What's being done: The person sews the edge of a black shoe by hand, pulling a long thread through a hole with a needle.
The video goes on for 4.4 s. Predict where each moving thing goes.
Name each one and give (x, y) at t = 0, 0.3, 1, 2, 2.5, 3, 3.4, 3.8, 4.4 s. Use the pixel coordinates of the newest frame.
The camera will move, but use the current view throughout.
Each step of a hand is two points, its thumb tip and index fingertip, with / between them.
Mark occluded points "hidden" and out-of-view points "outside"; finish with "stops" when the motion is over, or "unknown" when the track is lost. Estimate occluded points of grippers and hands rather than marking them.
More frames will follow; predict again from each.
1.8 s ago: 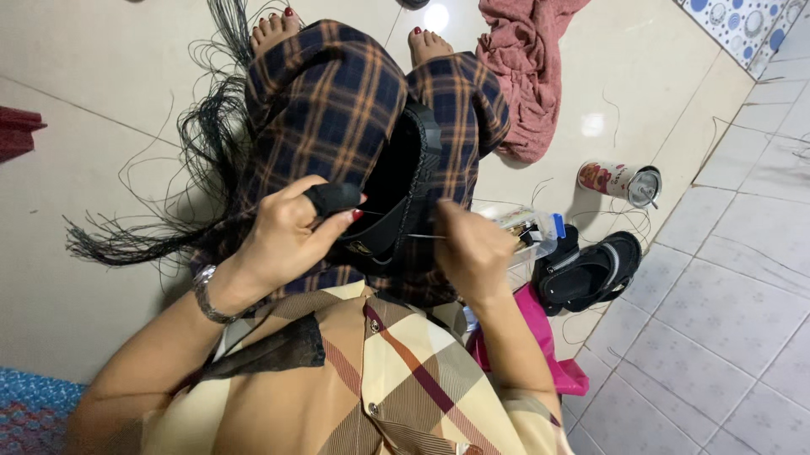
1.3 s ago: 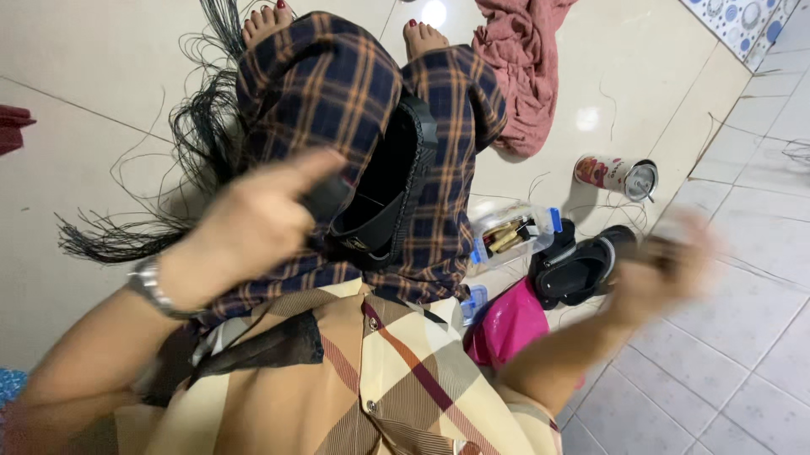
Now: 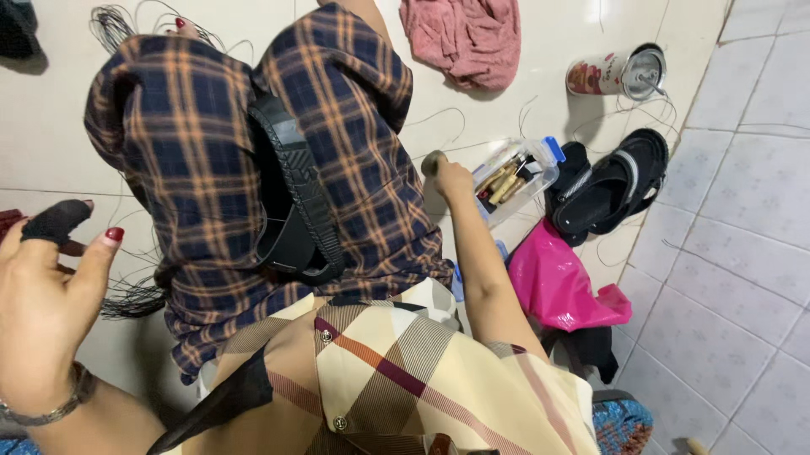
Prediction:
black shoe: (295, 190) (295, 190) (298, 179) (317, 183) (313, 178) (298, 185) (270, 200) stops
sewing awl needle: hidden (458, 132) (334, 222) (346, 223) (337, 228) (322, 230) (328, 223) (344, 240) (372, 271)
long black sewing thread: (272, 220) (267, 223) (288, 238) (272, 234) (271, 233) (269, 235) (267, 238) (295, 234) (264, 232)
left hand: (108, 236)/(84, 209) (165, 245)/(134, 195) (298, 259)/(264, 265) (312, 256)/(312, 279) (310, 255)/(311, 273) (301, 266)/(285, 272) (246, 261)/(254, 265) (273, 245)/(254, 265) (237, 242)/(227, 228)
right hand: (444, 178)/(443, 167) (456, 148)/(452, 135) (356, 235)/(305, 217) (362, 225)/(314, 220) (338, 229)/(298, 223) (325, 241)/(303, 221) (338, 237)/(329, 221) (424, 264)/(351, 224) (384, 270)/(364, 262)

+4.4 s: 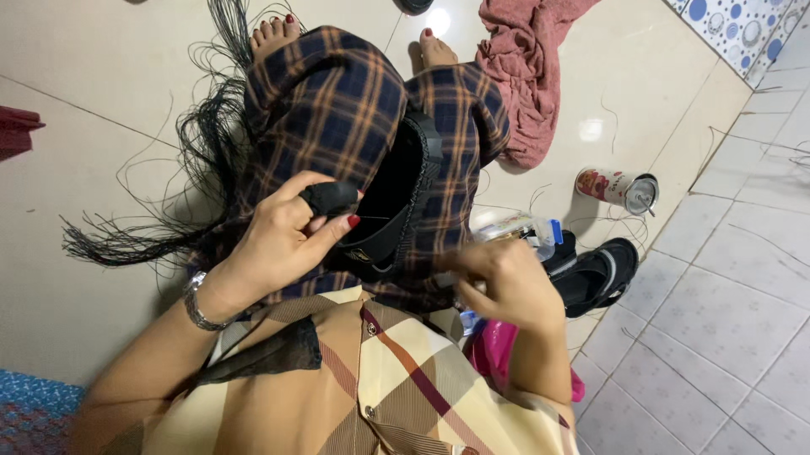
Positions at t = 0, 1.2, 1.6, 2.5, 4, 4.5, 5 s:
sewing awl needle: (445, 279) (791, 337) (449, 242) (431, 230) (421, 231) (426, 256) (416, 270)
right hand: (456, 282)/(441, 270) (713, 269)/(740, 257) (421, 225)/(426, 225) (440, 247)/(414, 217) (453, 270)/(438, 228) (418, 249)/(430, 229) (409, 258)/(404, 253)

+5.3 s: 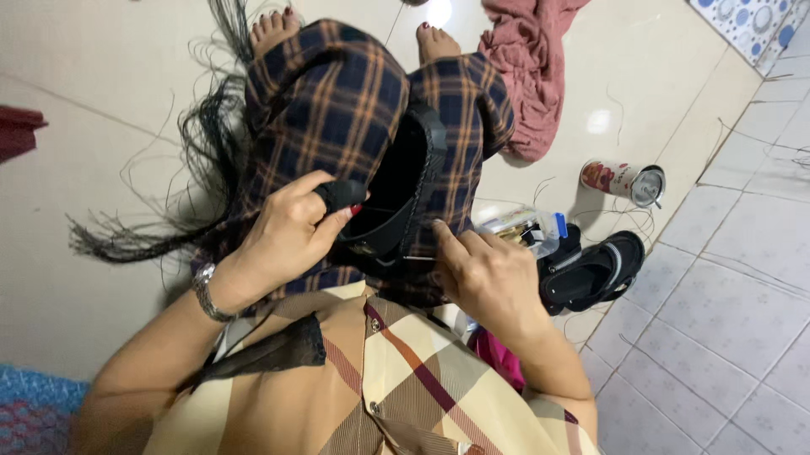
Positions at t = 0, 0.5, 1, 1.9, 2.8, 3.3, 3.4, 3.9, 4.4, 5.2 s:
sewing awl needle: (428, 259) (433, 246) (683, 279) (436, 222) (434, 224) (431, 218) (428, 215) (427, 214) (420, 225) (488, 256)
long black sewing thread: (373, 209) (376, 207) (375, 203) (378, 185) hidden hidden hidden (384, 203) (394, 206) (375, 207)
left hand: (350, 211)/(340, 210) (352, 209)/(343, 202) (299, 178)/(293, 160) (329, 127)/(279, 150) (398, 241)/(388, 258) (401, 245)/(378, 242) (400, 245)/(379, 241) (364, 219)/(345, 215) (385, 229)/(357, 227) (380, 233)/(374, 169)
right hand: (442, 261)/(437, 234) (462, 229)/(462, 211) (690, 285)/(752, 271) (452, 239)/(435, 208) (455, 241)/(422, 214) (455, 231)/(424, 211) (443, 226)/(416, 210) (433, 233)/(432, 216) (423, 231)/(425, 212) (456, 277)/(450, 271)

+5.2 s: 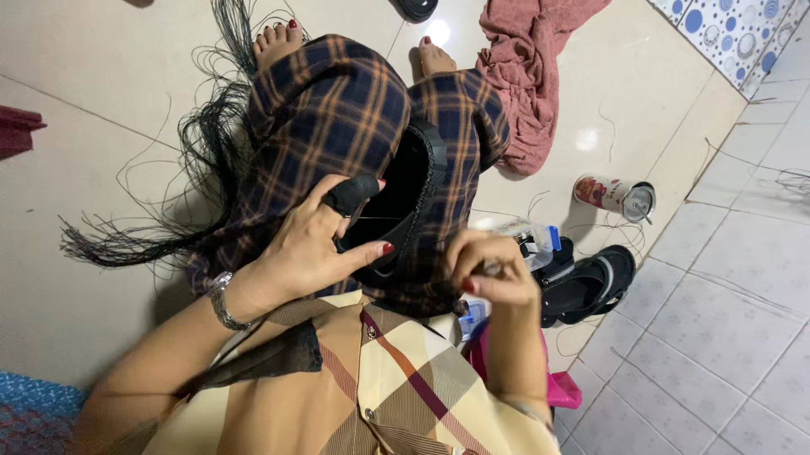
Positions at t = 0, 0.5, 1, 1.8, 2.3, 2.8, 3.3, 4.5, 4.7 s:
sewing awl needle: (487, 268) (663, 286) (447, 251) (440, 243) (440, 234) (417, 231) (417, 224) (422, 246) (662, 302)
long black sewing thread: (377, 217) (382, 211) (383, 218) (385, 194) (388, 201) (392, 207) (395, 213) (386, 217) (384, 213)
left hand: (381, 243)/(378, 181) (262, 155)/(243, 151) (363, 223)/(348, 230) (367, 195)/(325, 211) (405, 248)/(365, 244) (390, 248)/(363, 246) (373, 226)/(374, 219) (366, 217)/(364, 206) (275, 171)/(261, 152)
right hand: (456, 288)/(450, 283) (572, 256)/(585, 245) (439, 244)/(443, 228) (449, 254)/(434, 221) (453, 251)/(421, 219) (433, 254)/(417, 219) (430, 257)/(425, 230) (442, 246)/(442, 214) (606, 263)/(615, 254)

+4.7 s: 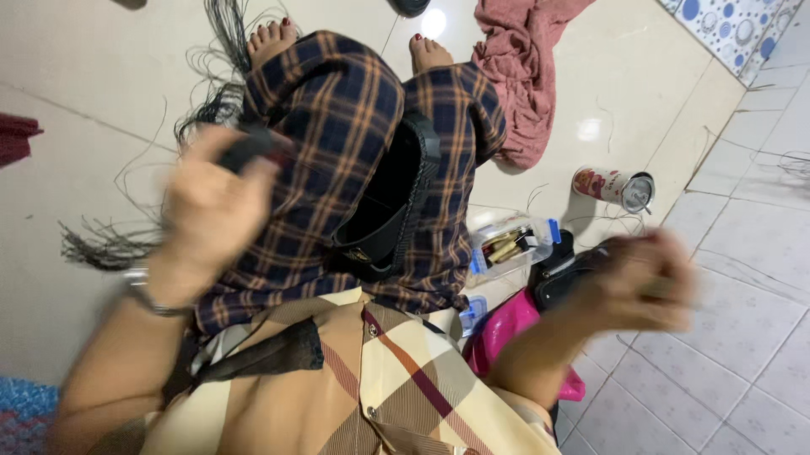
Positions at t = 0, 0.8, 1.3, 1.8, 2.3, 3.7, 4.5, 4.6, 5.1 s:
sewing awl needle: (658, 288) (427, 223) (397, 214) (454, 265) (443, 270) (441, 294) (639, 262) (653, 259) (445, 234)
long black sewing thread: (377, 205) (382, 202) (383, 209) (383, 204) (384, 205) (379, 205) (380, 201) (389, 207) (410, 171)
left hand: (267, 165)/(251, 146) (326, 210)/(308, 218) (358, 237)/(361, 247) (362, 203)/(356, 206) (351, 210)/(345, 206) (325, 197)/(307, 197) (281, 174)/(270, 174) (325, 200)/(307, 206) (396, 158)/(411, 173)
right hand: (601, 251)/(611, 241) (447, 256)/(422, 213) (422, 250)/(415, 219) (479, 271)/(463, 257) (442, 282)/(445, 271) (441, 284)/(436, 275) (730, 264)/(775, 269) (637, 237)/(676, 224) (418, 218)/(419, 223)

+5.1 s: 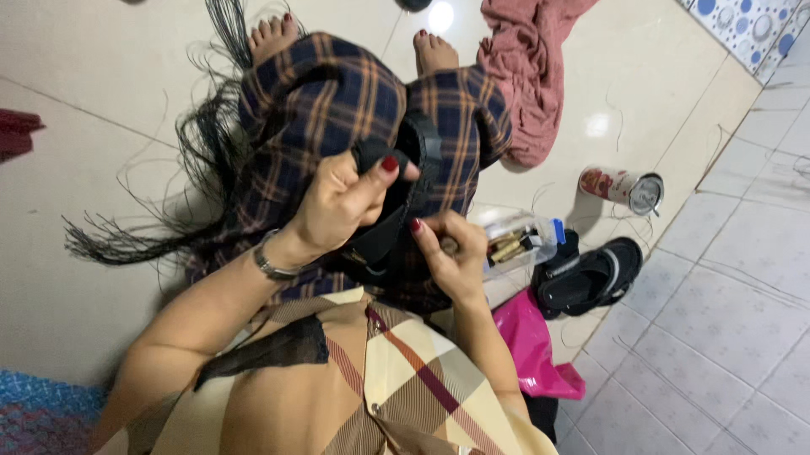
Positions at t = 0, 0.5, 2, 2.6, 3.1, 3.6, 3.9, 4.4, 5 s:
black shoe: (401, 196) (401, 196) (435, 233) (430, 239) (410, 216) (391, 208) (398, 203) stops
sewing awl needle: (443, 243) (432, 232) hidden hidden hidden hidden (418, 239) (416, 225) (428, 237)
long black sewing thread: (406, 181) (378, 203) (411, 229) (417, 260) (370, 260) (381, 233) (371, 220) (392, 223) (396, 230)
left hand: (392, 167)/(407, 183) (341, 163)/(317, 125) (387, 274)/(380, 258) (376, 271)/(349, 280) (322, 270)/(300, 264) (347, 250)/(360, 247) (227, 180)/(212, 171) (361, 250)/(375, 252) (378, 240)/(381, 232)
right hand: (415, 226)/(416, 232) (446, 249)/(428, 216) (472, 221)/(501, 171) (486, 221)/(517, 172) (448, 204)/(466, 140) (400, 172)/(421, 105) (408, 242)/(429, 198) (419, 245)/(423, 233) (468, 279)/(437, 240)

